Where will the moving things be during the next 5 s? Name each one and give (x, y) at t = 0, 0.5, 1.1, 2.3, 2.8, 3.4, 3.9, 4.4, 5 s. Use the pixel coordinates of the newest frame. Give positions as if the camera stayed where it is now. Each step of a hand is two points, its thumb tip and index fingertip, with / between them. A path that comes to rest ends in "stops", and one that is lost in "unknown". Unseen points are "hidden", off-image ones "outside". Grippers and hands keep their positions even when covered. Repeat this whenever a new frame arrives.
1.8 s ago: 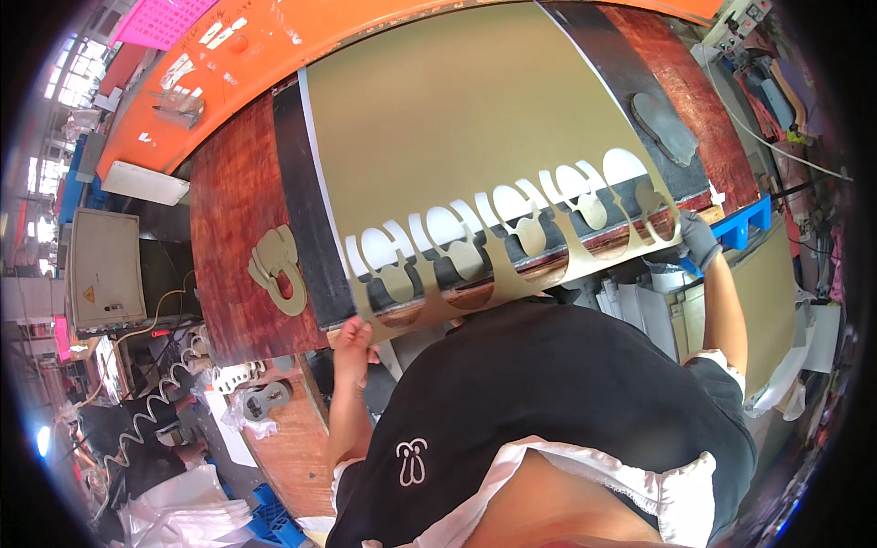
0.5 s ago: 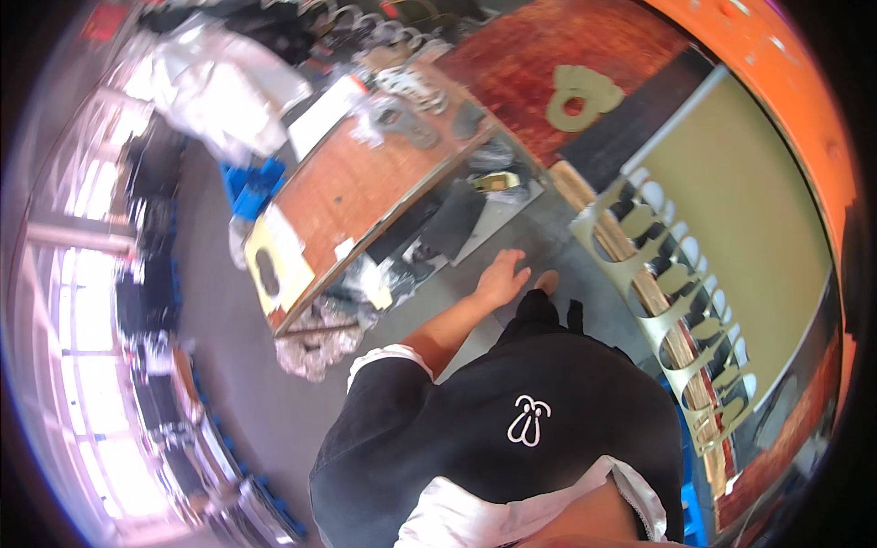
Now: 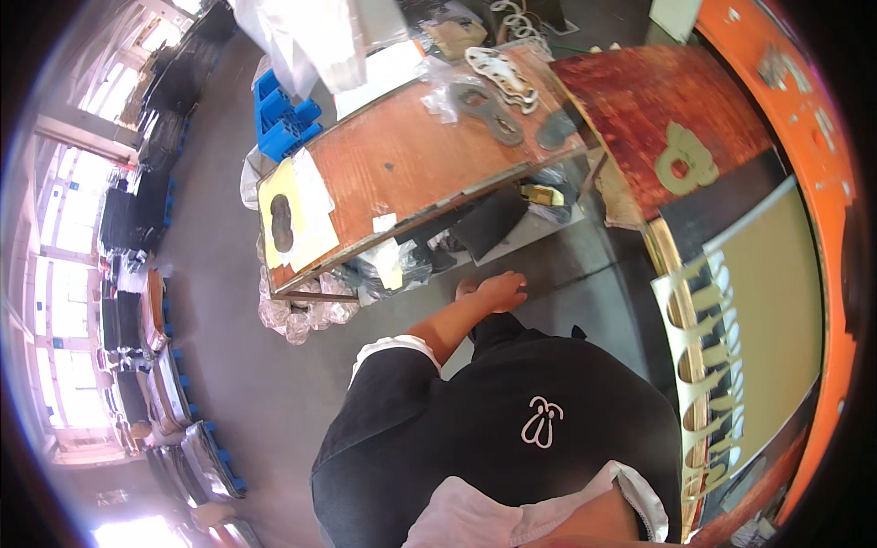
small lined paper form: hidden (282, 235) (282, 235) (296, 226) (302, 221) (303, 223) stops
left hand: (521, 297)/(520, 283) (310, 225)/(289, 221) (303, 239)/(280, 239) (279, 243)/(281, 243) (286, 241)/(271, 230) (290, 238)/(275, 222) (316, 262)/(307, 239) (309, 260)/(307, 242) (313, 258)/(303, 237)
right hand: (591, 390)/(589, 389) (545, 290)/(545, 293) (508, 285)/(517, 287) (313, 228)/(320, 232) (315, 223)/(323, 230) (312, 223)/(321, 230) (312, 223)/(321, 231) (345, 243)/(349, 248) (338, 243)/(349, 245)

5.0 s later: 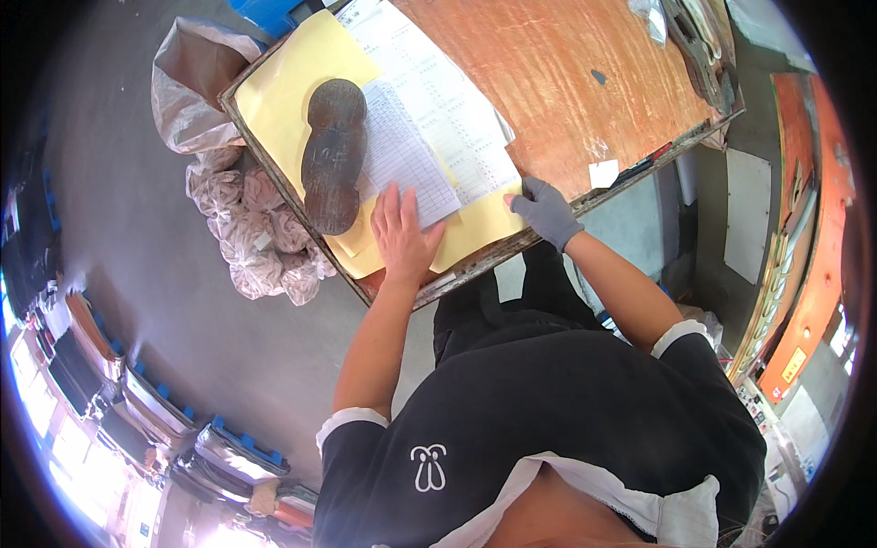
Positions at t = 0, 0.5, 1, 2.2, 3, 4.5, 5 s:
black pen: (632, 173) (632, 173) (632, 173) (632, 173) (632, 173) (654, 154) (549, 110)
left hand: (436, 224)/(410, 190) (421, 217)/(403, 183) (447, 195)/(448, 167) (454, 211)/(464, 189) (556, 257)/(564, 235) (531, 199)/(526, 166) (443, 142)/(445, 118)
right hand: (508, 198)/(511, 194) (502, 172)/(507, 180) (497, 188)/(508, 197) (540, 143)/(543, 149) (644, 182)/(649, 173) (672, 156)/(673, 144) (534, 100)/(539, 86)

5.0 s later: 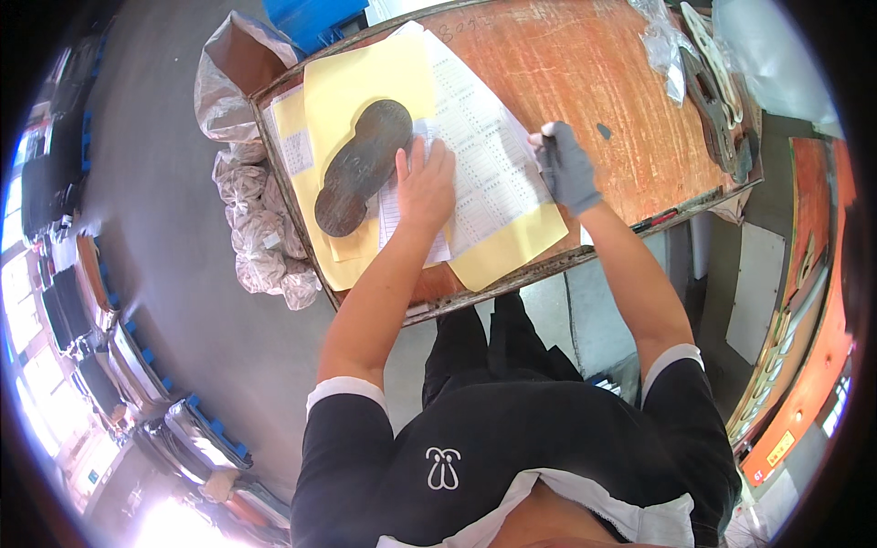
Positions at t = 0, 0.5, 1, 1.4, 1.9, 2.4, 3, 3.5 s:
dark sole-shaped metal plate: (363, 166) (363, 166) (363, 166) (355, 153) (335, 140) (346, 139) (339, 138) (329, 134)
black pen: (543, 159) (482, 135) (486, 153) (520, 140) (430, 221) (432, 221) (456, 226) (570, 243)
left hand: (441, 178)/(447, 155) (425, 167)/(429, 145) (427, 168)/(427, 139) (368, 184)/(333, 147) (343, 175)/(312, 138) (348, 176)/(316, 134) (344, 175)/(316, 136) (339, 167)/(314, 135)
right hand: (535, 148)/(541, 134) (492, 137)/(509, 121) (496, 129)/(509, 121) (526, 126)/(529, 119) (427, 205)/(419, 194) (425, 206)/(420, 192) (443, 207)/(446, 187) (562, 220)/(576, 205)

